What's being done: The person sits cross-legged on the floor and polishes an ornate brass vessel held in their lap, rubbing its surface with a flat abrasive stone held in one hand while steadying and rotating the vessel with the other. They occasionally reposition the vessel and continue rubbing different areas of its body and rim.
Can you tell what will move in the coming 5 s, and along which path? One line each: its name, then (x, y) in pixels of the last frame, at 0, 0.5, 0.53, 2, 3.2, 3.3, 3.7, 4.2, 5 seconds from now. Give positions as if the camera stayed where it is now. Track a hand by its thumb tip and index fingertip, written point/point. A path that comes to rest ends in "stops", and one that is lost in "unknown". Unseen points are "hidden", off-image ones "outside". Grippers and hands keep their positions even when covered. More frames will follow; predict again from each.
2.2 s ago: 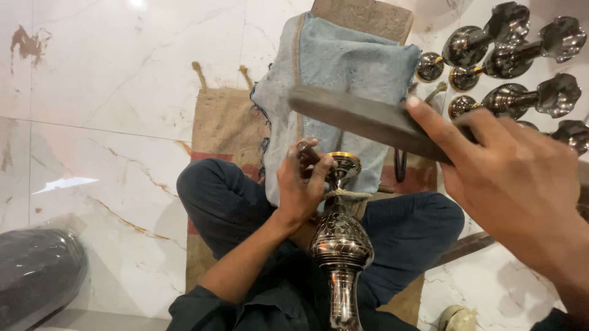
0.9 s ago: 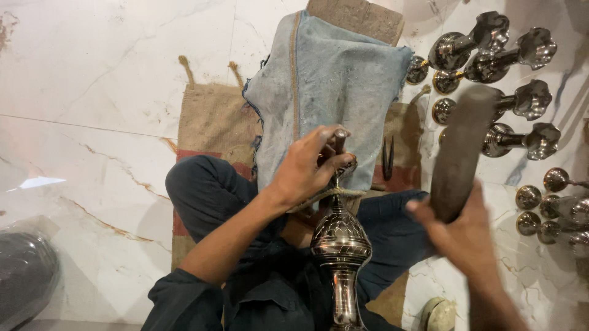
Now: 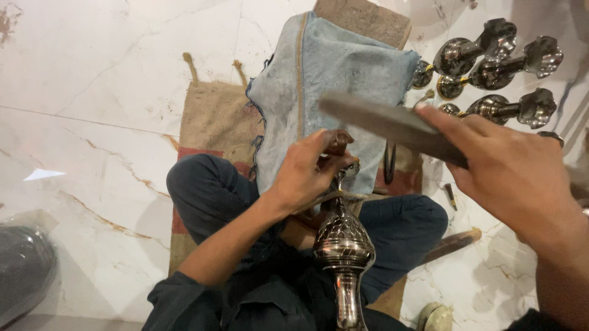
flat wooden striking stick: (446, 143) (445, 146) (453, 138) hidden (382, 286) (382, 286) (382, 286) (382, 286) hidden
small metal chisel: (338, 144) (349, 151) (351, 152) (325, 193) (320, 202) (321, 201) (321, 202) (323, 199) (275, 228)
engraved metal vase: (344, 245) (346, 243) (346, 244) (332, 231) (501, 183) stops
engraved metal vase: (547, 139) (547, 139) (547, 139) (547, 139) (547, 139) (547, 139) (503, 182) (417, 303) (363, 308)
rope loop: (341, 195) (341, 195) (341, 195) (346, 196) (369, 212) (370, 211) (365, 221) (363, 232) (344, 270)
left hand: (352, 159)/(349, 136) (349, 166)/(357, 147) (351, 166)/(357, 148) (328, 199)/(329, 189) (332, 202)/(325, 197) (332, 202)/(327, 196) (331, 206)/(326, 200) (333, 205)/(328, 198) (280, 225)/(277, 228)
right hand: (445, 155)/(429, 100) (461, 178)/(453, 122) (459, 177)/(454, 120) (335, 282)/(355, 279) (506, 189)/(533, 195) (501, 172)/(537, 174) (494, 154)/(511, 156) (417, 291)/(436, 272) (341, 289)/(346, 301)

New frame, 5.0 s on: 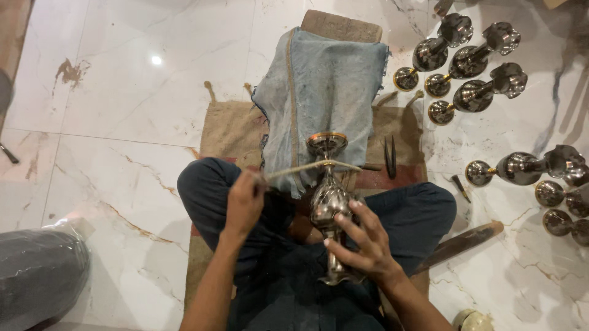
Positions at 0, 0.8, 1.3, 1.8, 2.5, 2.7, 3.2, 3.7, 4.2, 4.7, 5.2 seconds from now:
flat wooden striking stick: hidden hidden (402, 185) (412, 112) (436, 108) (409, 125) (418, 118) (377, 78) (408, 104) (443, 132) (385, 169)
small metal chisel: (259, 181) (322, 78) (354, 93) (348, 91) (349, 91) (351, 96) (330, 91) (299, 95) (343, 91) (359, 112) (307, 85)
engraved metal vase: (332, 210) (325, 174) (322, 175) (321, 172) (320, 172) (320, 174) (319, 172) (318, 176) (317, 172) (316, 179) (317, 191)
rope loop: (308, 166) (335, 95) stops
left hand: (264, 179)/(261, 181) (315, 87)/(327, 73) (346, 108)/(363, 84) (345, 105)/(356, 86) (343, 105)/(358, 84) (343, 109)/(356, 92) (337, 101)/(338, 87) (318, 100)/(309, 91) (345, 105)/(353, 85) (349, 122)/(359, 109) (316, 95)/(317, 80)
right hand: (328, 237)/(328, 238) (329, 200)/(339, 182) (390, 197)/(410, 174) (401, 113)/(425, 79) (408, 119)/(438, 92) (412, 139)/(423, 100) (419, 125)/(397, 81) (385, 83)/(381, 39) (400, 116)/(419, 72) (400, 144)/(419, 121) (358, 182)/(378, 157)

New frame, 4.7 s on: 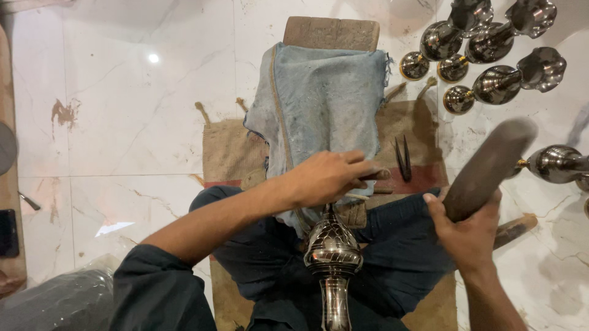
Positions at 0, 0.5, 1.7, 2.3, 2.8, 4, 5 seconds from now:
flat wooden striking stick: (479, 184) (410, 228) (500, 164) (434, 177) (436, 187) (407, 148) (370, 253)
small metal chisel: (373, 175) (308, 152) (338, 167) (341, 162) (343, 169) (292, 178) (334, 171)
engraved metal vase: (332, 248) (335, 248) (331, 257) (333, 256) (330, 256) (330, 252) (330, 260)
left hand: (362, 189)/(373, 171) (320, 164)/(318, 144) (344, 182)/(349, 162) (347, 176)/(349, 155) (342, 180)/(352, 158) (312, 173)/(303, 168) (324, 183)/(334, 164)
right hand: (425, 201)/(447, 176) (380, 253)/(400, 210) (429, 189)/(455, 166) (421, 188)/(414, 136) (424, 187)/(440, 141) (356, 170)/(320, 122) (359, 279)/(345, 253)

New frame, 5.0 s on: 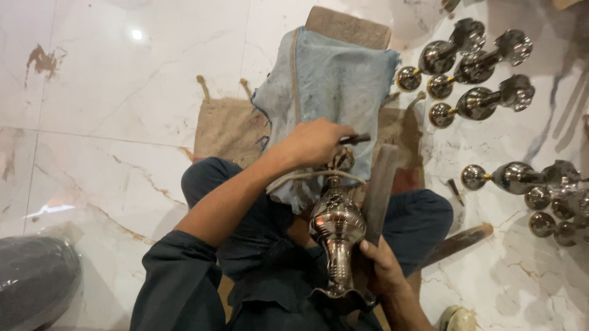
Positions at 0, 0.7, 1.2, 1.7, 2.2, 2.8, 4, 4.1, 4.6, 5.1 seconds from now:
flat wooden striking stick: (374, 221) (415, 181) (428, 139) (447, 113) (451, 120) (412, 108) (383, 211) (377, 216) (427, 169) (429, 119)
small metal chisel: (352, 140) (351, 127) (346, 127) (349, 128) (347, 127) (302, 139) (356, 134) (356, 137) (348, 132) (349, 128)
engraved metal vase: (337, 223) (336, 210) (336, 210) (337, 209) (336, 210) (334, 213) (336, 222) (333, 222) (333, 214) (333, 212)
left hand: (342, 149)/(352, 134) (357, 144)/(360, 119) (352, 142)/(351, 126) (354, 143)/(358, 124) (354, 140)/(354, 123) (321, 140)/(310, 127) (343, 147)/(356, 131) (346, 145)/(356, 130) (351, 149)/(353, 123) (352, 144)/(353, 126)
right hand: (364, 241)/(347, 223) (396, 205)/(420, 183) (426, 145)/(435, 95) (422, 142)/(459, 93) (433, 154)/(445, 106) (412, 134)/(394, 82) (364, 242)/(361, 212) (363, 245)/(358, 214) (410, 197)/(444, 161) (418, 137)/(439, 90)

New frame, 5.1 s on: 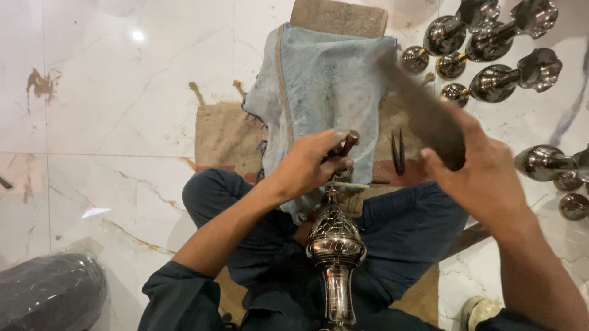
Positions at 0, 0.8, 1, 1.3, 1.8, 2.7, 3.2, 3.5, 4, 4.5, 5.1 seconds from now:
flat wooden striking stick: (437, 133) (440, 162) (446, 172) (405, 221) (400, 236) (390, 261) stops
small metal chisel: (347, 144) (340, 154) (320, 152) (296, 174) (310, 186) (309, 158) (314, 165) (315, 163) (318, 169) (325, 207) (303, 188)
engraved metal vase: (336, 239) (335, 241) (334, 242) (333, 240) (329, 236) (531, 124) (528, 131) stops
engraved metal vase: (493, 83) (493, 83) (493, 83) (493, 83) (493, 83) (493, 83) (493, 83) (497, 78) (495, 196) (352, 253) (341, 244)
rope loop: (342, 185) (342, 185) (342, 185) (329, 185) (338, 181) (348, 166) (351, 168) (352, 169) (355, 181) (354, 226) (338, 213)
left hand: (351, 163)/(351, 142) (348, 168)/(345, 150) (332, 157)/(327, 139) (300, 175)/(306, 163) (314, 181)/(313, 173) (313, 162)/(316, 153) (312, 171)/(320, 155) (319, 171)/(320, 160) (320, 173)/(320, 164) (326, 206)/(331, 199) (313, 189)/(314, 186)
right hand: (426, 152)/(447, 97) (445, 175)/(424, 139) (457, 184)/(427, 148) (396, 237)/(420, 206) (325, 273)/(331, 270) (549, 106)/(570, 113) (508, 66)/outside (501, 58)/(529, 54) (519, 225)/(554, 211) (348, 292)/(358, 294) (337, 290)/(338, 286)

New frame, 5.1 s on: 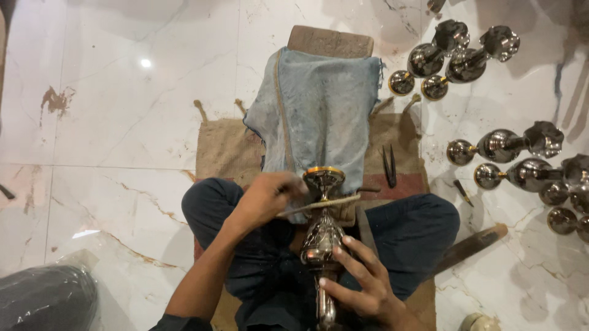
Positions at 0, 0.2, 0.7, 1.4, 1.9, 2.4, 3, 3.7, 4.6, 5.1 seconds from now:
flat wooden striking stick: (366, 234) (366, 234) (410, 248) (426, 140) (428, 154) (483, 146) (425, 170) (385, 141) (357, 239) (423, 176)
small metal chisel: (290, 188) (271, 133) (350, 147) (342, 144) (346, 147) (338, 147) (346, 165) (293, 160) (335, 159) (323, 158)
engraved metal vase: (325, 242) (324, 236) (323, 227) (323, 227) (323, 227) (323, 228) (322, 231) (323, 231) (323, 246) (319, 241)
rope loop: (319, 204) (315, 186) stops
left hand: (299, 190)/(301, 187) (278, 142)/(281, 127) (346, 165)/(360, 133) (344, 162)/(352, 140) (347, 163)/(357, 142) (344, 160)/(347, 145) (343, 176)/(347, 159) (314, 160)/(302, 149) (323, 169)/(332, 153) (329, 170)/(330, 150)
right hand: (321, 287)/(321, 279) (341, 264)/(360, 238) (402, 251)/(418, 227) (409, 169)/(420, 125) (412, 176)/(434, 144) (423, 174)/(456, 144) (417, 181)/(431, 140) (389, 159)/(375, 117) (353, 254)/(336, 237) (398, 213)/(428, 173)

